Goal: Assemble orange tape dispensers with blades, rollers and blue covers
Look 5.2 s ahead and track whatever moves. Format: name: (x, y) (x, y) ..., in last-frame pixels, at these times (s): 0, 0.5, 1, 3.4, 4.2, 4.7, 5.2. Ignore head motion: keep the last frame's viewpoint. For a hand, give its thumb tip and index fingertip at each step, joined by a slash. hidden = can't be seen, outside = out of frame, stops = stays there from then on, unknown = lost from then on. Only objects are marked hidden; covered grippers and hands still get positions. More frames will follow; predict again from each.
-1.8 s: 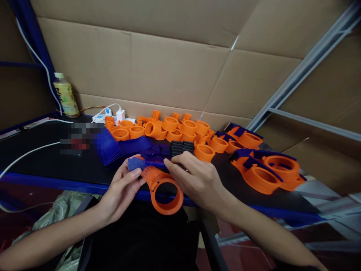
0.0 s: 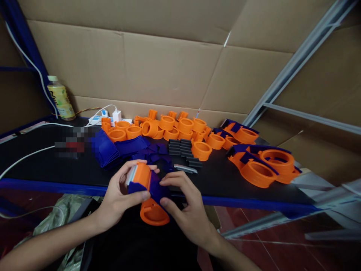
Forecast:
orange tape dispenser body: (150, 197) (165, 197) (235, 167) (229, 164) stops
blue plastic cover: (159, 190) (171, 180) (247, 154) (231, 154) stops
orange tape dispenser body: (214, 139) (214, 139) (214, 139) (216, 113) (127, 196) (122, 198) (124, 199)
left hand: (148, 190)/(145, 162) (138, 170)/(146, 160) (154, 190)/(167, 176) (159, 196)/(170, 196) (134, 159)/(149, 163) (139, 163)/(148, 167) (142, 165)/(149, 167)
right hand: (160, 198)/(161, 182) (181, 190)/(174, 175) (246, 163)/(256, 160) (218, 125)/(227, 125) (182, 170)/(179, 165) (196, 174)/(189, 168) (199, 173)/(197, 173)

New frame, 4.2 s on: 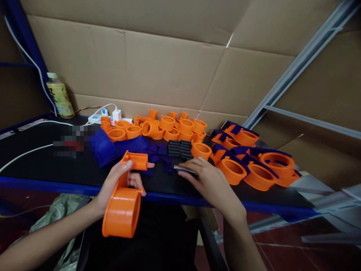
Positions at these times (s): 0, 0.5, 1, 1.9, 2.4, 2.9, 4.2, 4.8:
orange tape dispenser body: (125, 197) (120, 200) (122, 201) (129, 206) (128, 203) (134, 198) (145, 190) (137, 193)
serrated metal blade: hidden hidden (187, 169) (150, 165) (149, 162) (146, 157) (137, 151) (133, 152)
left hand: (133, 159)/(148, 164) (138, 163)/(147, 168) (141, 166)/(148, 168) (150, 175)/(150, 174) (144, 163)/(148, 165) (143, 161)/(149, 163) (145, 162)/(146, 156) (138, 158)/(144, 159)
right hand: (181, 171)/(178, 166) (195, 175)/(189, 169) (198, 174)/(197, 174) (155, 168)/(156, 169) (165, 148)/(163, 144) (180, 140)/(177, 140) (149, 157)/(146, 152) (150, 161)/(141, 153)

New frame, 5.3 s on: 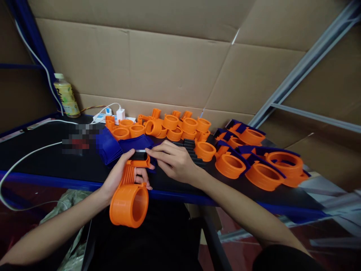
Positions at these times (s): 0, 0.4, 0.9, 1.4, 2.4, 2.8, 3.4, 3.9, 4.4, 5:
orange tape dispenser body: (131, 193) (129, 194) (131, 193) (133, 193) (134, 192) (131, 193) (130, 197) (136, 198) (139, 191) (142, 192)
serrated metal blade: (140, 151) (138, 151) (136, 150) (137, 151) (137, 150) (137, 151) (139, 154) (137, 152) (131, 156) (135, 155)
small blue side cap: hidden hidden hidden (166, 156) (148, 155) (150, 158) (149, 160) (149, 158) stops
left hand: (135, 151)/(152, 164) (133, 149)/(151, 162) (136, 153)/(150, 163) (143, 157)/(149, 162) (142, 156)/(144, 156) (143, 158)/(144, 163) (145, 164)/(147, 160) (138, 164)/(146, 157) (128, 170)/(140, 152) (133, 167)/(139, 151)
right hand: (160, 156)/(146, 152) (174, 149)/(165, 151) (175, 166)/(170, 166) (171, 157)/(162, 156) (151, 162)/(146, 149) (151, 168)/(148, 155) (153, 171)/(149, 158) (152, 170)/(150, 160) (157, 190)/(154, 174) (152, 199)/(152, 193)

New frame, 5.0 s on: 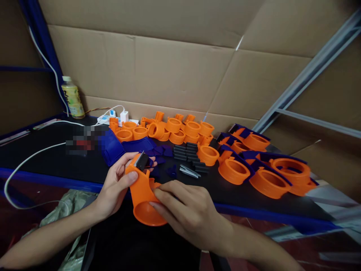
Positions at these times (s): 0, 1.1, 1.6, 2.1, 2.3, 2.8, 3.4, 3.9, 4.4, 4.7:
orange tape dispenser body: (146, 195) (139, 191) (141, 183) (157, 178) (158, 179) (160, 185) (149, 195) (149, 202) (157, 193) (215, 139)
serrated metal blade: (139, 158) (132, 148) (127, 148) hidden hidden hidden (128, 173) (136, 199) (131, 165) hidden
small blue side cap: (150, 162) (120, 160) (122, 158) (128, 159) (130, 160) (132, 162) (133, 192) (144, 224) (136, 179) (192, 114)
blue plastic cover: hidden (111, 142) (123, 126) (147, 155) (150, 157) (155, 161) (161, 189) (167, 204) (163, 180) (214, 119)
left hand: (137, 169)/(142, 154) (119, 151)/(150, 156) (127, 155)/(144, 153) (130, 153)/(143, 151) (132, 154)/(145, 153) (136, 159)/(145, 157) (145, 192)/(144, 160) (158, 232)/(159, 177) (147, 179)/(145, 154) (152, 177)/(157, 155)
right hand: (155, 203)/(155, 197) (113, 134)/(128, 139) (130, 120)/(134, 123) (166, 160)/(164, 160) (169, 162)/(165, 162) (173, 168)/(175, 174) (157, 178)/(157, 168) (163, 196)/(164, 183) (170, 200)/(164, 178) (219, 133)/(220, 122)

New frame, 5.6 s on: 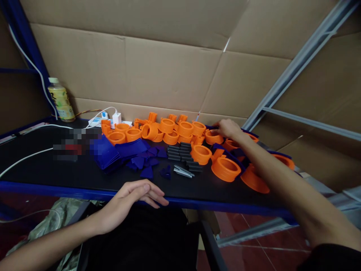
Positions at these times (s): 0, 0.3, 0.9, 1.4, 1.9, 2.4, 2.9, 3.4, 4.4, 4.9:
blue plastic cover: (213, 128) (213, 134) (215, 135) stops
orange tape dispenser body: (198, 128) (198, 128) (198, 127) (172, 145) (125, 211) (128, 209) (131, 208) (134, 210) (140, 220) (138, 220)
serrated metal blade: hidden hidden hidden hidden hidden hidden hidden (178, 169) (148, 169) (151, 169)
left hand: (150, 183)/(164, 194) (150, 182)/(165, 196) (154, 185)/(165, 200) (140, 175)/(147, 154) (130, 166)/(148, 172) (135, 167)/(149, 174) (139, 167)/(148, 171) (143, 170)/(151, 174) (154, 184)/(156, 175) (150, 177)/(156, 171)
right hand: (213, 130)/(214, 126) (212, 131)/(212, 127) (201, 131)/(202, 127) (186, 163)/(191, 164) (177, 170)/(175, 164) (191, 174)/(184, 170) (193, 170)/(186, 169) (186, 170)/(193, 171) (149, 172)/(150, 170) (202, 170)/(200, 166)

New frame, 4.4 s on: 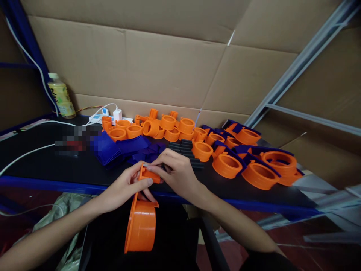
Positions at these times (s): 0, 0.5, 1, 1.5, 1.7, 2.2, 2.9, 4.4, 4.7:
orange tape dispenser body: (142, 215) (140, 213) (142, 210) (145, 210) (143, 209) (127, 204) (130, 201) (127, 206) (127, 205)
serrated metal blade: (149, 165) (152, 165) (150, 163) (148, 163) (149, 164) (137, 156) (136, 154) (140, 158) (140, 157)
black roller: hidden (196, 165) (200, 168) (149, 170) (146, 171) (140, 162) (139, 160) (142, 164) (143, 162)
small blue side cap: (167, 169) (167, 169) (167, 169) hidden hidden hidden (163, 175) (156, 164) (151, 167)
left hand: (155, 180)/(157, 171) (151, 173)/(156, 168) (151, 171)/(156, 166) (153, 175)/(155, 168) (150, 172)/(152, 170) (136, 157)/(147, 169) (138, 158)/(145, 165) (142, 161)/(149, 162) (143, 161)/(148, 166)
right hand: (150, 168)/(151, 166) (203, 166)/(201, 163) (204, 174)/(201, 166) (162, 171)/(157, 167) (160, 178)/(152, 173) (165, 174)/(159, 169) (165, 177)/(161, 172) (157, 172)/(154, 154) (154, 176)/(152, 160)

